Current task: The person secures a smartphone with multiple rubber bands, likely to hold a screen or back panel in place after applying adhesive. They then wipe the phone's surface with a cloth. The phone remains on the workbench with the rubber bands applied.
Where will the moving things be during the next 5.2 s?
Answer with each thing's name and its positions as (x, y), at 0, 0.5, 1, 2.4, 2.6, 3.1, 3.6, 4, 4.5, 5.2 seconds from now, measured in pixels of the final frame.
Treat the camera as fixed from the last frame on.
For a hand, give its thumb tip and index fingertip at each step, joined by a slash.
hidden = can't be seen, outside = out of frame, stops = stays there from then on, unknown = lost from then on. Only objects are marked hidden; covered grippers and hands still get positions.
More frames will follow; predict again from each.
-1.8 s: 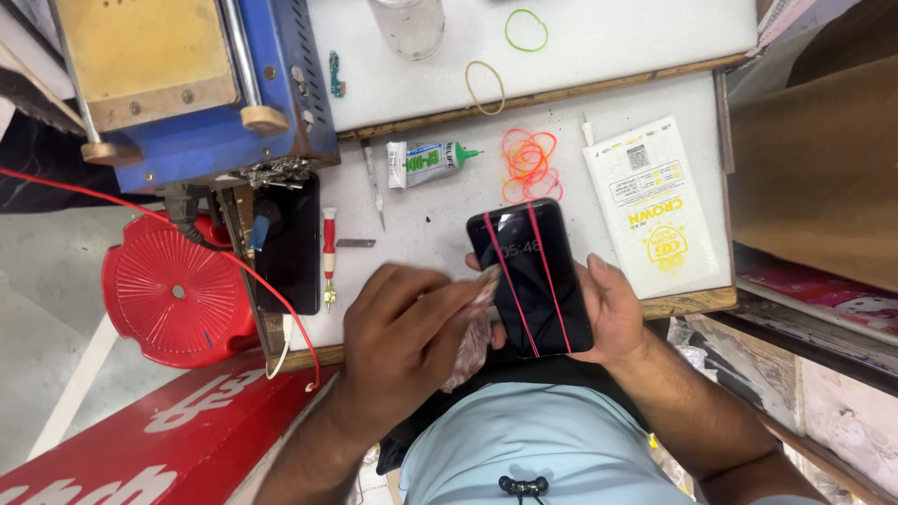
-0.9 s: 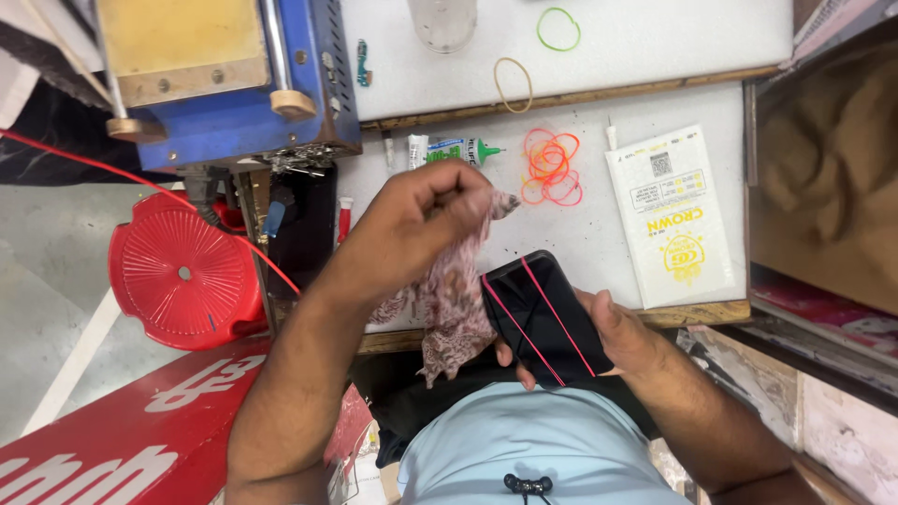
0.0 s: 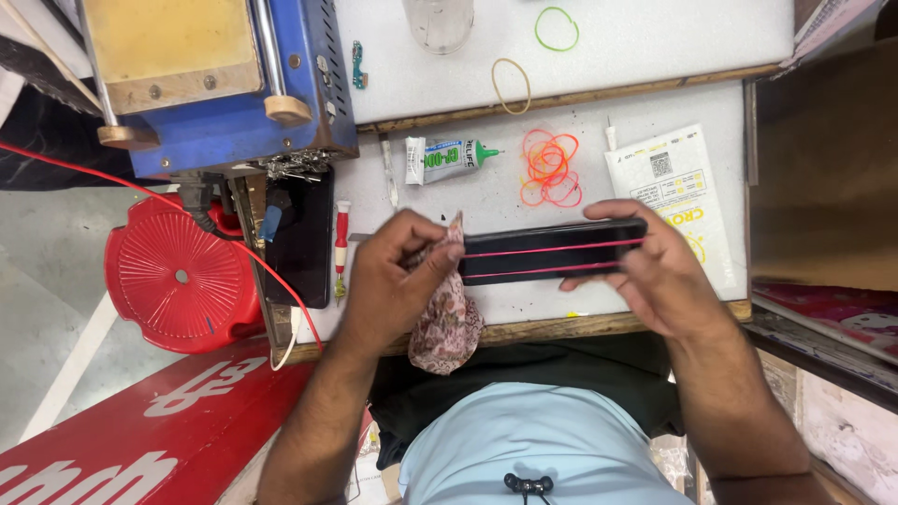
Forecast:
black smartphone: (550, 251) (545, 260) (534, 279) (573, 257) (572, 264) (587, 271) (568, 273) (561, 276) (551, 249) (562, 265)
floral cloth: (445, 316) (470, 348) (455, 341) (527, 319) (507, 323) (527, 324) (521, 331) (517, 335) (514, 333) (508, 339)
left hand: (456, 252)/(448, 245) (565, 273)/(555, 256) (517, 292)/(497, 274) (558, 257)/(548, 237) (548, 263)/(541, 243) (560, 271)/(547, 251) (559, 288)/(542, 259) (566, 277)/(538, 252) (543, 271)/(562, 235) (550, 261)/(583, 218)
right hand: (634, 249)/(586, 210) (580, 276)/(579, 254) (571, 299)/(572, 271) (560, 273)/(563, 242) (558, 283)/(563, 253) (561, 276)/(568, 247) (550, 282)/(554, 258) (535, 285)/(549, 259) (529, 277)/(529, 251) (522, 270)/(535, 260)

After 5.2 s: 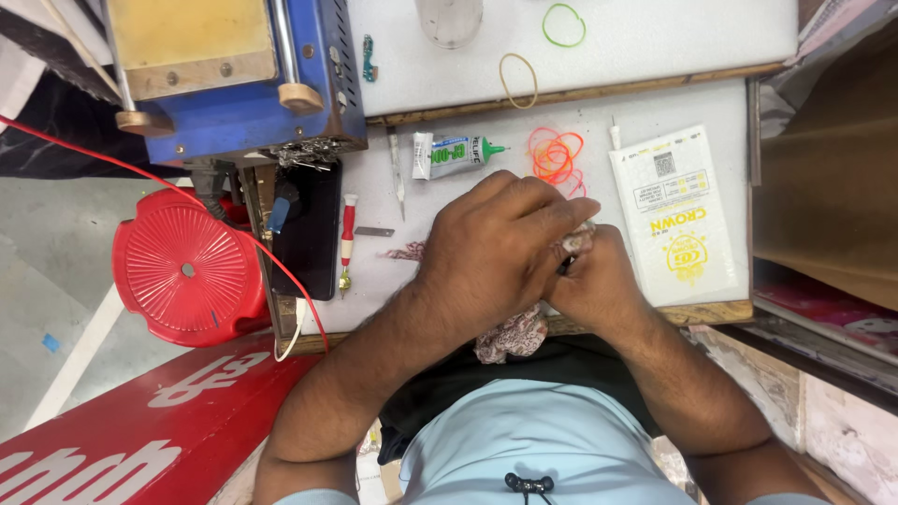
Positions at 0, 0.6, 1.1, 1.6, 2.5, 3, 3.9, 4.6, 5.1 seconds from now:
black smartphone: (565, 262) (527, 281) (535, 272) (542, 271) (545, 249) (525, 266) (531, 307) (511, 310) (439, 300)
floral cloth: (514, 330) (450, 324) (455, 319) (484, 320) (414, 324) (357, 294) stops
left hand: (555, 253)/(587, 210) (373, 264)/(390, 245) (478, 261)/(482, 242) (526, 263)/(498, 250) (378, 279)/(357, 247) (506, 304)/(497, 274) (503, 326)/(492, 303) (490, 332)/(489, 294) (445, 299)/(437, 264)
right hand: (526, 267)/(539, 257) (564, 294)/(558, 270) (564, 289)/(559, 262) (564, 287)/(559, 262) (581, 270)/(573, 247) (541, 310)/(544, 260) (573, 303)/(577, 276) (573, 286)/(549, 259) (565, 211)/(567, 200)

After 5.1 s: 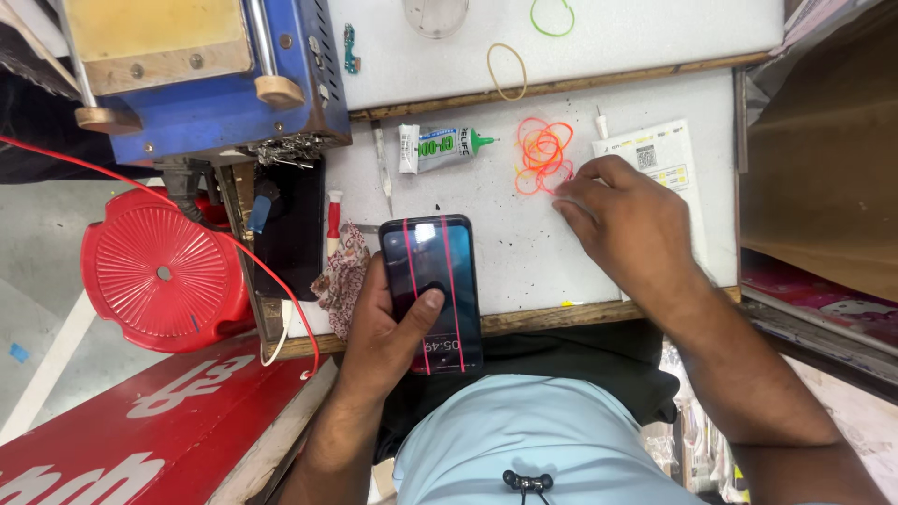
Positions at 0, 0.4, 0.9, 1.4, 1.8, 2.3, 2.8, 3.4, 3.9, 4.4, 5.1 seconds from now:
black smartphone: (432, 295) (472, 293) (544, 376) (445, 271) (525, 234) (513, 248) (502, 260) (577, 210) (529, 240) (510, 233) (503, 245)
pink rubber band: (560, 189) (569, 237) (559, 338) (564, 259) (530, 267) (512, 270) (548, 239) (571, 216) (533, 216) (511, 221) (504, 237)
left hand: (438, 294)/(429, 258) (477, 287)/(475, 258) (529, 388)/(540, 350) (460, 276)/(457, 240) (509, 259)/(506, 223) (512, 274)/(523, 232) (508, 258)/(507, 230) (544, 250)/(555, 216) (522, 250)/(482, 198) (478, 236)/(458, 219) (454, 243)/(452, 226)
right hand: (559, 204)/(561, 193) (595, 222)/(584, 225) (577, 319)/(578, 305) (720, 257)/(677, 262) (564, 363)/(556, 328) (547, 325)/(547, 298) (647, 255)/(632, 267) (565, 253)/(565, 221) (637, 191)/(642, 178) (565, 214)/(573, 205) (552, 237)/(563, 236)

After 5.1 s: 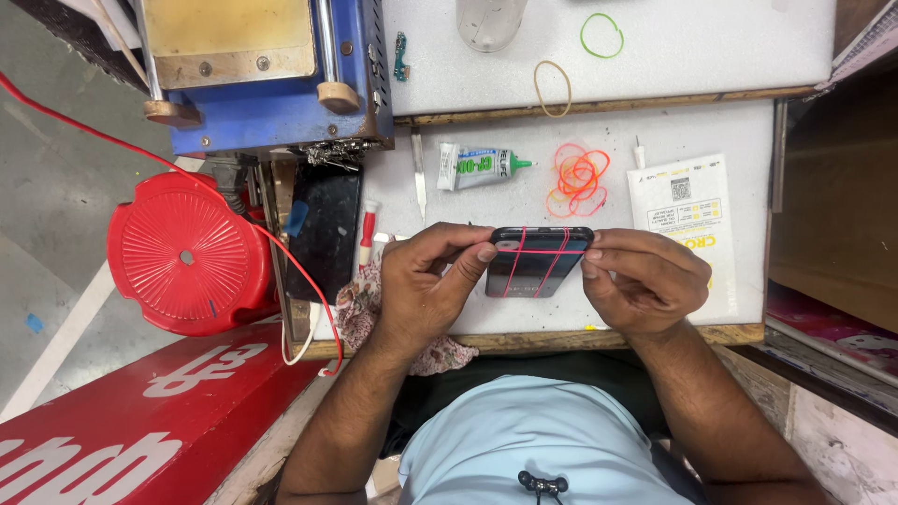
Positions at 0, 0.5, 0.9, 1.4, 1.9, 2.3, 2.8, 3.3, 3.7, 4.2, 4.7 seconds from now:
black smartphone: (537, 260) (546, 273) (546, 286) (537, 284) (553, 310) (551, 318) (486, 274) (443, 291) (455, 292) (472, 294) (468, 300)
pink rubber band: (539, 251) (543, 277) (544, 292) (534, 290) (550, 301) (547, 307) (488, 272) (448, 279) (461, 284) (482, 287) (479, 295)
orange rubber band: hidden hidden hidden hidden hidden hidden hidden (640, 173) (717, 143) (704, 125) (704, 125)
left hand: (489, 254)/(488, 237) (492, 281)/(489, 267) (491, 293)/(490, 282) (491, 290)/(491, 287) (494, 301)/(509, 296) (494, 306)/(509, 303) (470, 271)/(464, 245) (428, 271)/(428, 241) (444, 273)/(441, 241) (466, 280)/(467, 253) (466, 286)/(465, 263)
right hand: (587, 254)/(598, 255) (598, 273)/(603, 261) (597, 293)/(601, 282) (578, 287)/(578, 276) (595, 316)/(581, 300) (593, 324)/(577, 304) (581, 248)/(580, 226) (659, 183)/(644, 189) (743, 156)/(754, 137) (579, 223)/(584, 210) (610, 197)/(609, 185)

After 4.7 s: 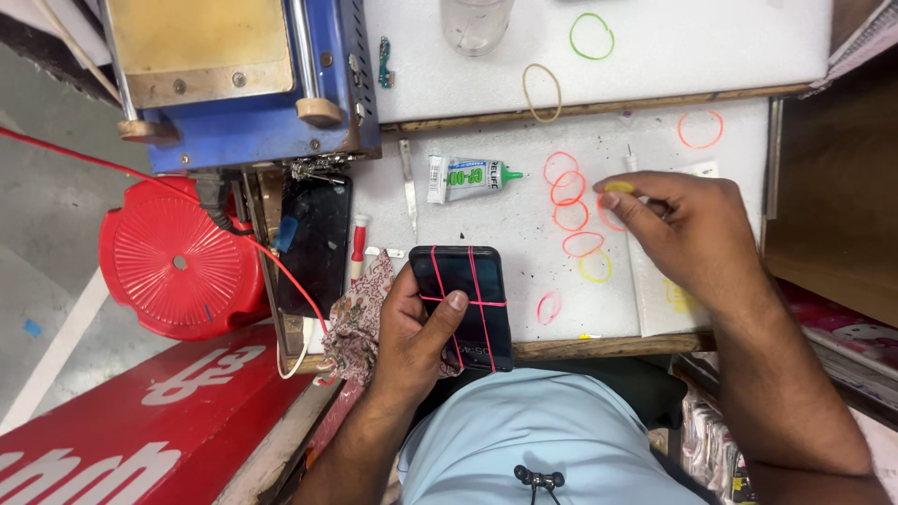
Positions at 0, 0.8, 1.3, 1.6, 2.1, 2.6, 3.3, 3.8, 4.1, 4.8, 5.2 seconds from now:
black smartphone: (463, 309) (482, 330) (515, 347) (502, 302) (531, 305) (567, 308) (516, 311) (525, 310) (517, 304) (432, 290) (507, 327)
pink rubber band: (474, 303) (491, 336) (514, 364) (508, 311) hidden hidden (529, 307) (541, 308) (531, 294) (420, 267) (508, 312)
orange rubber band: (610, 210) (572, 274) (607, 297) (526, 275) (522, 296) (521, 320) (528, 263) (535, 264) (525, 248) (402, 230) (507, 271)
yellow rubber band: (595, 265) (595, 265) (595, 265) (595, 265) hidden hidden hidden hidden hidden (594, 274) (572, 310)
yellow rubber band: (617, 187) hidden hidden hidden hidden hidden hidden hidden hidden (524, 325) (524, 325)
left hand: (460, 295)/(460, 270) (481, 321)/(485, 281) (511, 361)/(522, 317) (510, 303)/(509, 267) (519, 300)/(531, 264) (536, 320)/(542, 298) (526, 286)/(531, 257) (533, 289)/(536, 265) (525, 274)/(527, 249) (418, 284)/(410, 234) (504, 320)/(507, 273)
right hand: (607, 200)/(607, 186) (577, 275)/(577, 268) (696, 256)/(661, 290) (706, 293)/(666, 305) (587, 434)/(545, 316) (755, 232)/(650, 221) (577, 277)/(576, 249) (598, 260)/(589, 238) (568, 300)/(565, 275) (598, 304)/(602, 283) (585, 306)/(578, 310)

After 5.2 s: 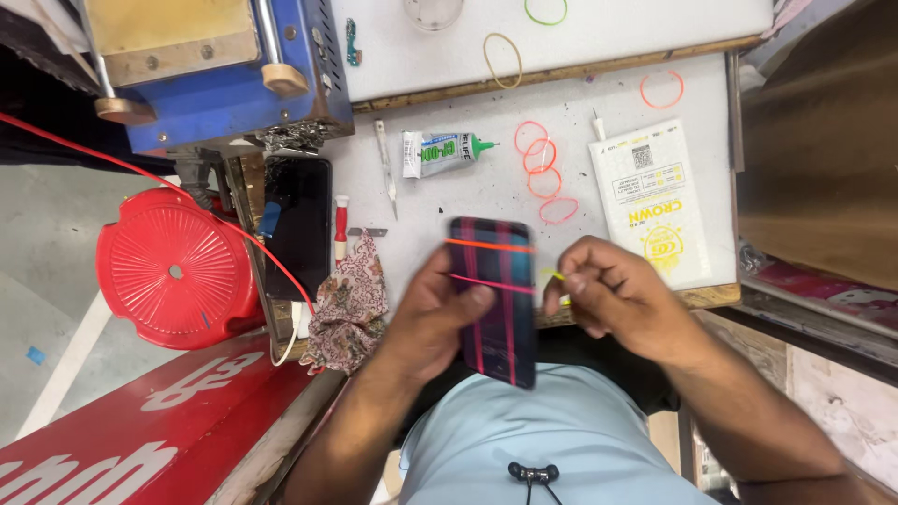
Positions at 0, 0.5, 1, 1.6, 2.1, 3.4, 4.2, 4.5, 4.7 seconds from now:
black smartphone: (494, 300) (443, 296) (516, 257) (511, 293) (416, 320) (513, 257) (465, 258) (433, 257) (444, 271)
pink rubber band: (494, 285) (443, 283) (496, 245) hidden hidden hidden hidden hidden (466, 293)
orange rubber band: (490, 245) (431, 239) (442, 236) hidden hidden hidden hidden hidden (458, 331)
yellow rubber band: (557, 281) (700, 242) (627, 245) (609, 266) (585, 267) (531, 246) (467, 233) (429, 231) (438, 231)
left hand: (489, 292)/(491, 249) (438, 289)/(448, 238) (497, 263)/(488, 242) (532, 340)/(519, 251) (437, 377)/(488, 273) (531, 284)/(497, 200) (505, 300)/(477, 209) (460, 294)/(454, 219) (456, 303)/(489, 248)
right hand: (570, 276)/(564, 281) outside/(865, 231) (582, 279)/(600, 233) (590, 312)/(540, 284) (794, 182)/(735, 217) (560, 293)/(565, 269) (607, 174)/(610, 171) (551, 215)/(555, 192) (546, 209)/(554, 201)

